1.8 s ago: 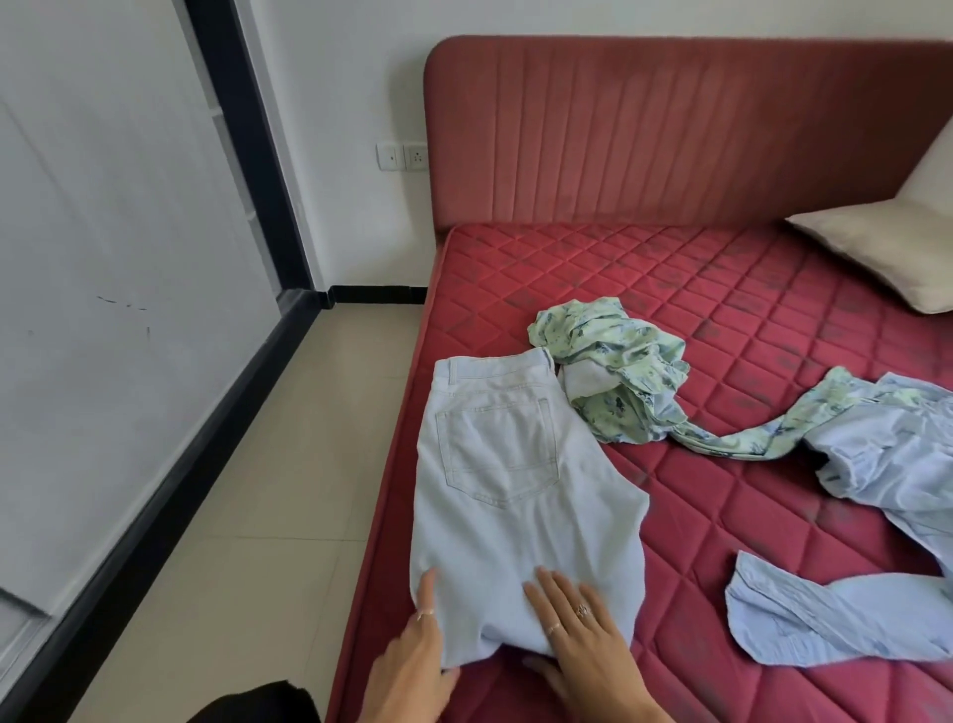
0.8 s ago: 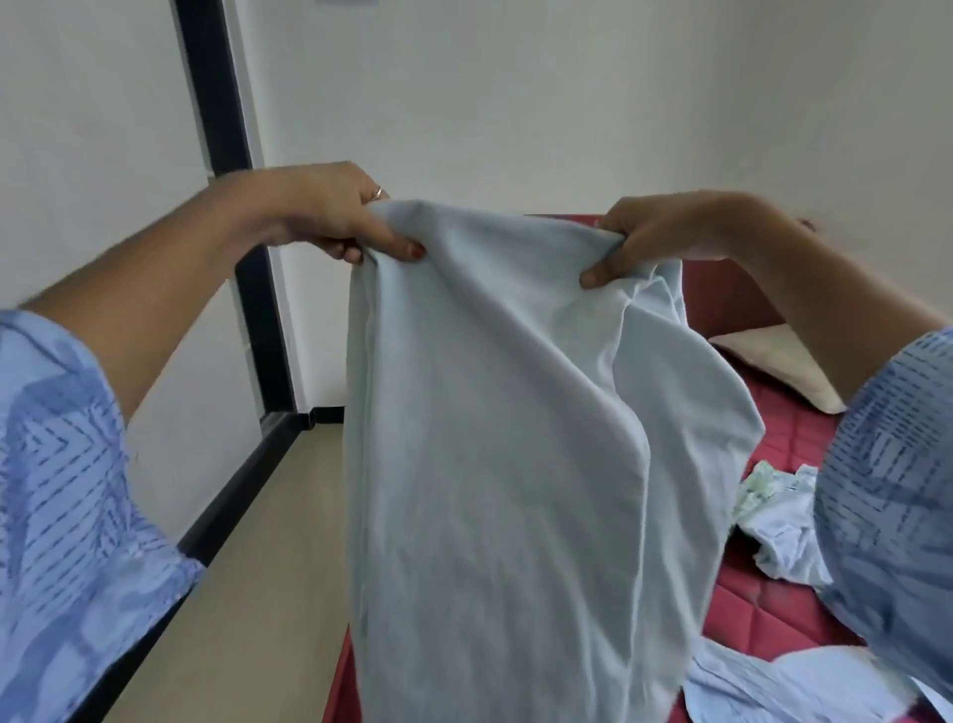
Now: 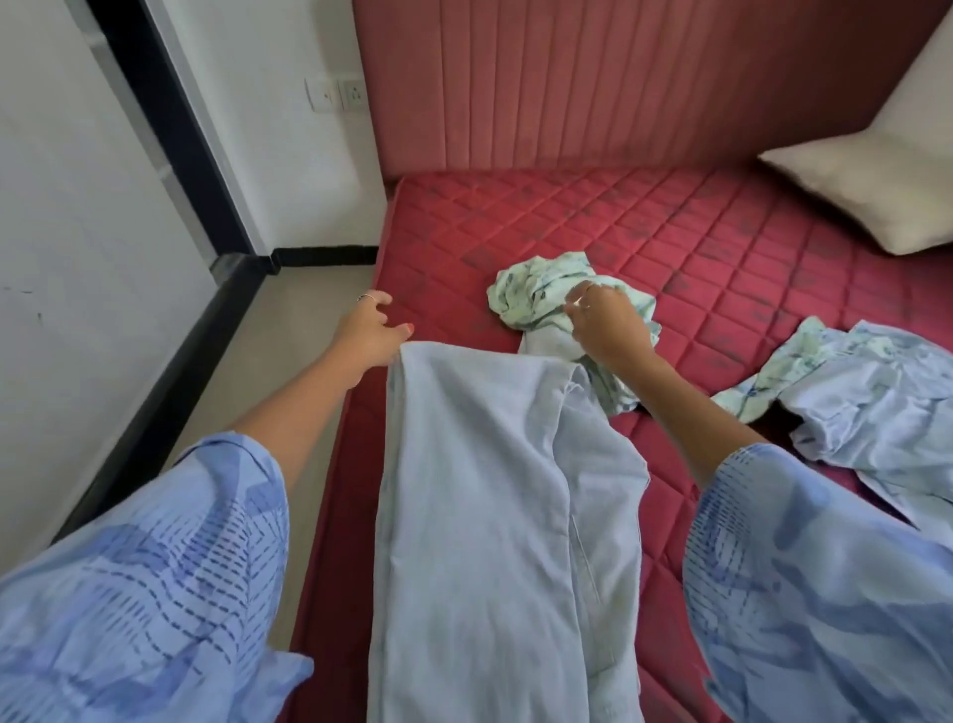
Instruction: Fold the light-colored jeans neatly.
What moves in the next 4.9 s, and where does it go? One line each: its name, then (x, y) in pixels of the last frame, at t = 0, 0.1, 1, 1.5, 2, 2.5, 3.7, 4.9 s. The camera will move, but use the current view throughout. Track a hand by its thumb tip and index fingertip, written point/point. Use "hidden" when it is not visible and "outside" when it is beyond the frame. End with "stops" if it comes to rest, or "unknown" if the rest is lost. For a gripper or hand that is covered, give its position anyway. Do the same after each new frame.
light-colored jeans: (506, 537) (506, 537) (487, 494) (498, 500) (508, 643) outside (436, 615) (572, 719)
left hand: (409, 326)/(392, 305) (408, 365)/(394, 351) (415, 400)/(410, 406) (438, 460)/(433, 466) (419, 711)/(371, 704) (414, 708)/(400, 691) (328, 700)/(324, 699) (574, 708)/(564, 675)
right hand: (576, 308)/(569, 305) (576, 347)/(574, 362) (518, 379)/(526, 382) (535, 463)/(531, 469) (554, 696)/(609, 620) outside (511, 428)/(547, 396) (706, 509)/(698, 494)

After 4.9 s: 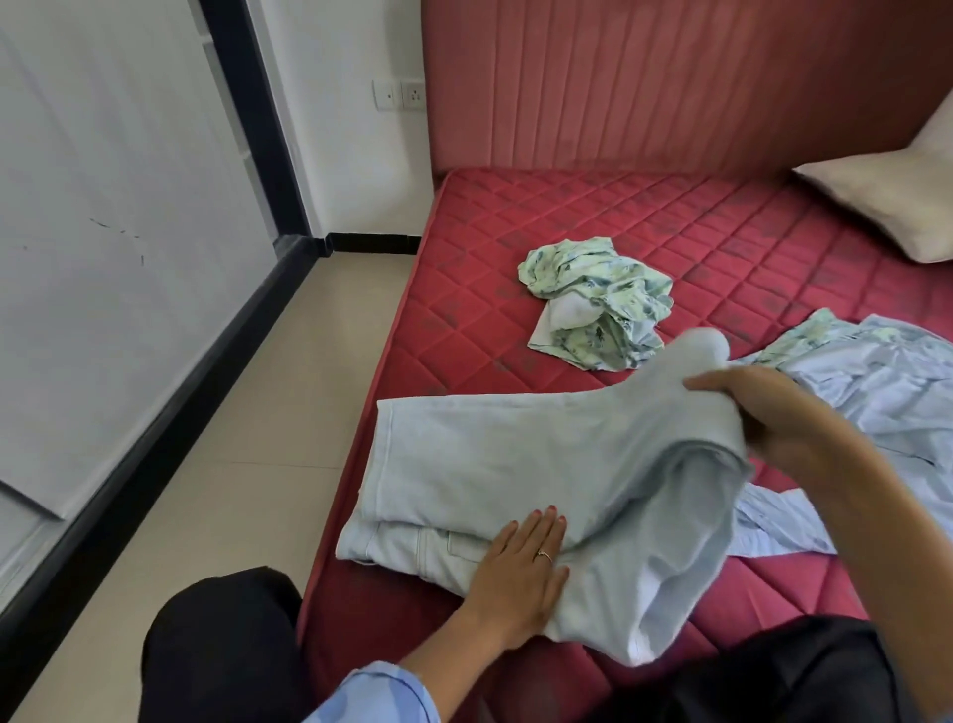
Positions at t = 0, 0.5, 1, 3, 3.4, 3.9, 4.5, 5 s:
light-colored jeans: (551, 484) (457, 479) (450, 492) outside outside outside outside hidden
right hand: (678, 387)/(675, 383) (355, 468)/(370, 447) (528, 469)/(534, 457) outside outside outside outside unknown

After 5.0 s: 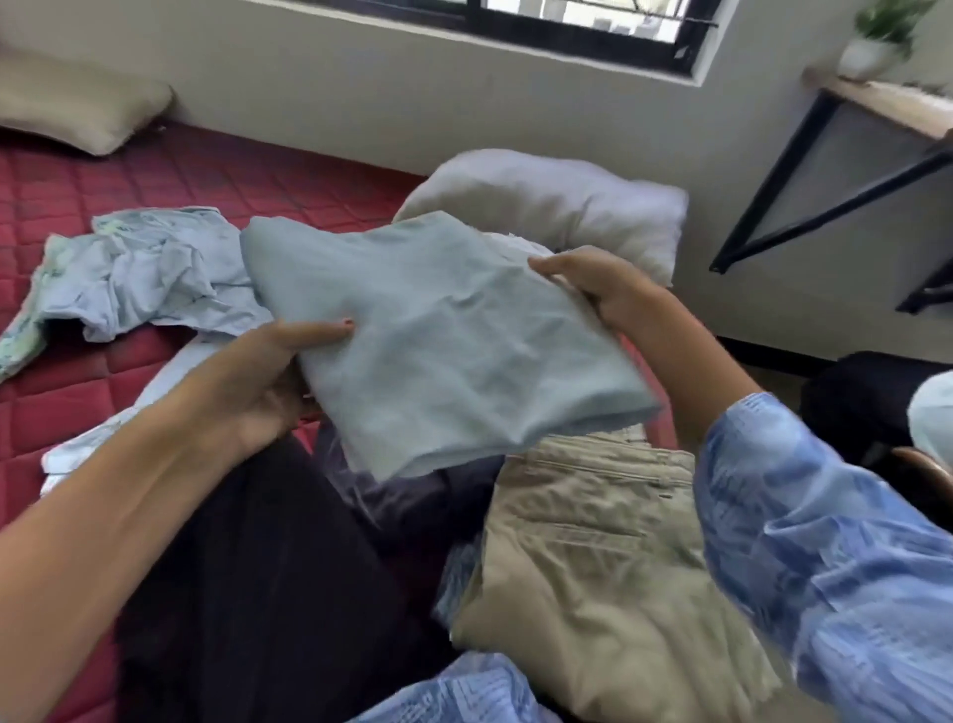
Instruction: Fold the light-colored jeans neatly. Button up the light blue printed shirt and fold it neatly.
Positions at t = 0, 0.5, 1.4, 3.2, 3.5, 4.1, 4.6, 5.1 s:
light-colored jeans: (454, 343) (644, 597) (474, 515) hidden hidden hidden hidden hidden
light blue printed shirt: (156, 283) (156, 283) (156, 283) (106, 435) (110, 429) (28, 476) (55, 503) (84, 517)
left hand: (362, 324)/(370, 313) (673, 703)/outside (332, 407)/(355, 422) outside outside outside outside outside
right hand: (521, 264)/(519, 267) (621, 429)/(627, 420) (281, 362)/(286, 364) outside (112, 344)/(181, 344) outside outside (32, 425)/(35, 430)

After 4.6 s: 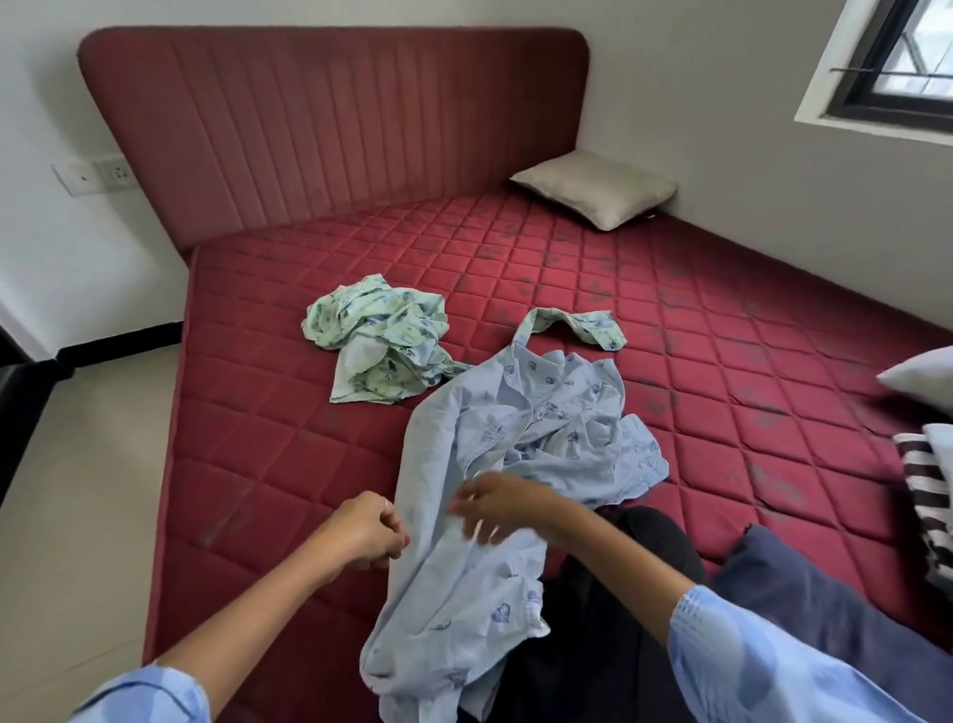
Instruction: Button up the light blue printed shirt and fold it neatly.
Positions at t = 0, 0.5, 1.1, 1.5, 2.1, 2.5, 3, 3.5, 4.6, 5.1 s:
light blue printed shirt: (499, 484) (488, 488) (500, 481) (484, 470) (457, 342) (593, 191) hidden hidden (388, 371) (388, 374)
left hand: (402, 541)/(402, 545) (390, 527)/(389, 536) (415, 493)/(415, 506) (397, 457)/(402, 470) (420, 100)/(456, 165) (429, 302)/(434, 329) unknown
right hand: (451, 502)/(452, 513) (525, 432)/(528, 438) (490, 436)/(505, 443) (520, 336)/(514, 335) outside/(378, 19) outside unknown

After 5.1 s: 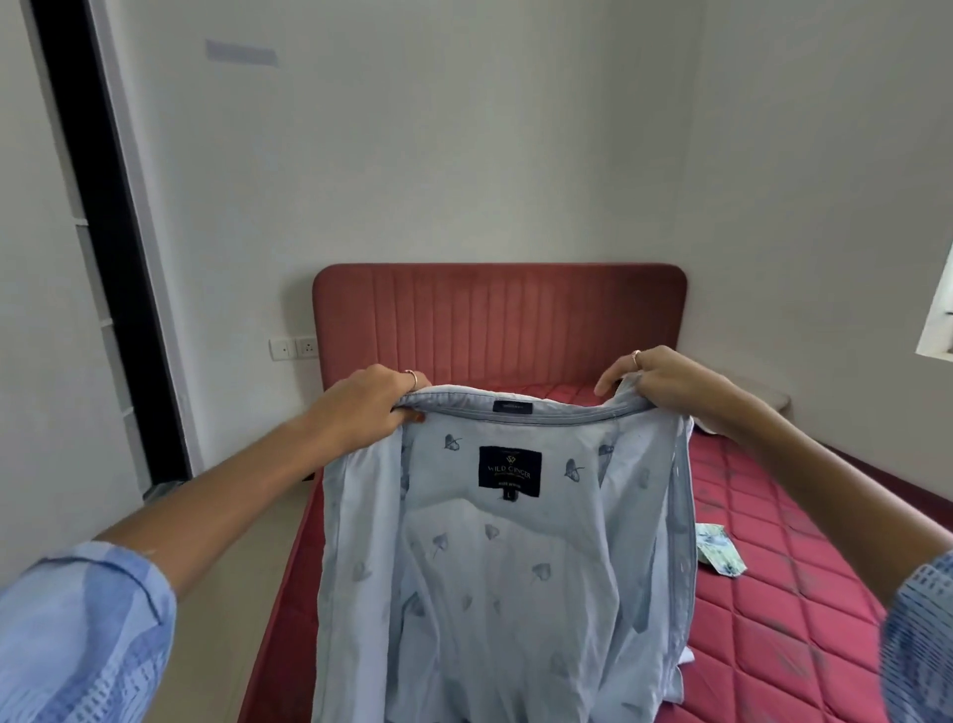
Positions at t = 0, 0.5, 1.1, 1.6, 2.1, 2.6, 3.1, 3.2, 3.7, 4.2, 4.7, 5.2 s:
light blue printed shirt: (506, 574) (512, 558) (441, 278) (326, 245) (385, 302) (396, 288) (437, 281) (445, 257) (403, 283) (420, 307) (410, 327) outside
left hand: (417, 415)/(429, 399) (430, 407)/(396, 391) outside outside outside outside (451, 34)/outside outside outside outside outside unknown
right hand: (648, 392)/(600, 401) (605, 398)/(628, 404) (611, 17)/(612, 19) outside/(559, 16) (503, 64)/(480, 75) (471, 35)/(481, 25) outside outside (474, 51)/(495, 85) (489, 15)/(503, 53) outside/(538, 40) outside

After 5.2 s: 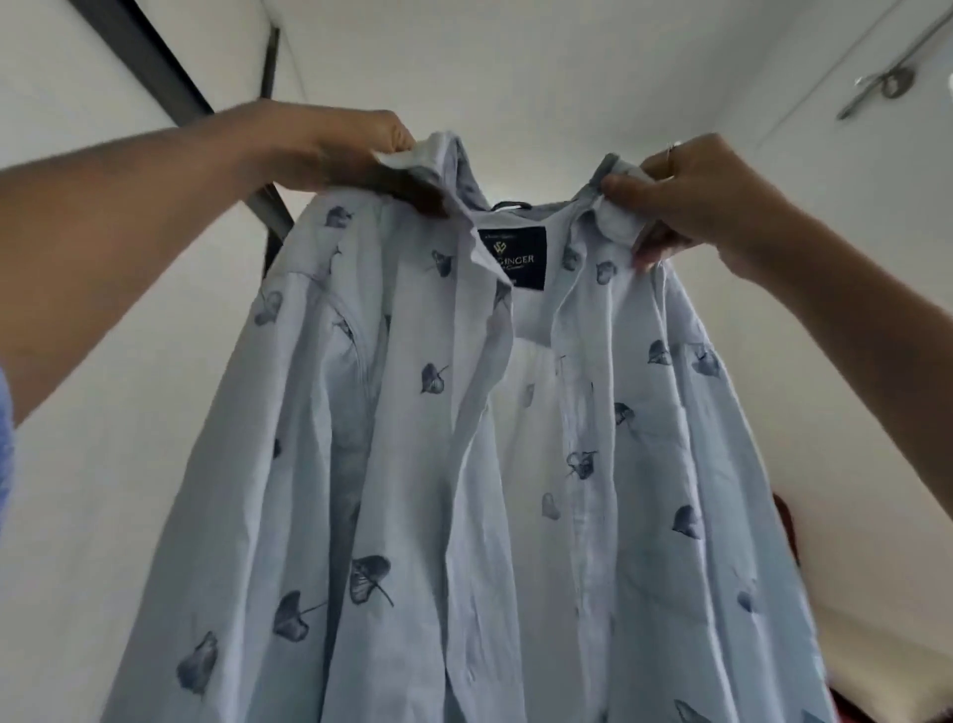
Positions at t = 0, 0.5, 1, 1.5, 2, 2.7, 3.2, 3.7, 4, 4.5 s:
light blue printed shirt: (476, 477) outside outside outside outside outside outside outside outside outside
left hand: (454, 230)/(424, 233) (394, 668)/(373, 674) outside outside outside outside outside outside outside outside
right hand: (601, 189)/(620, 211) (510, 613)/(540, 650) outside outside outside outside outside outside outside outside

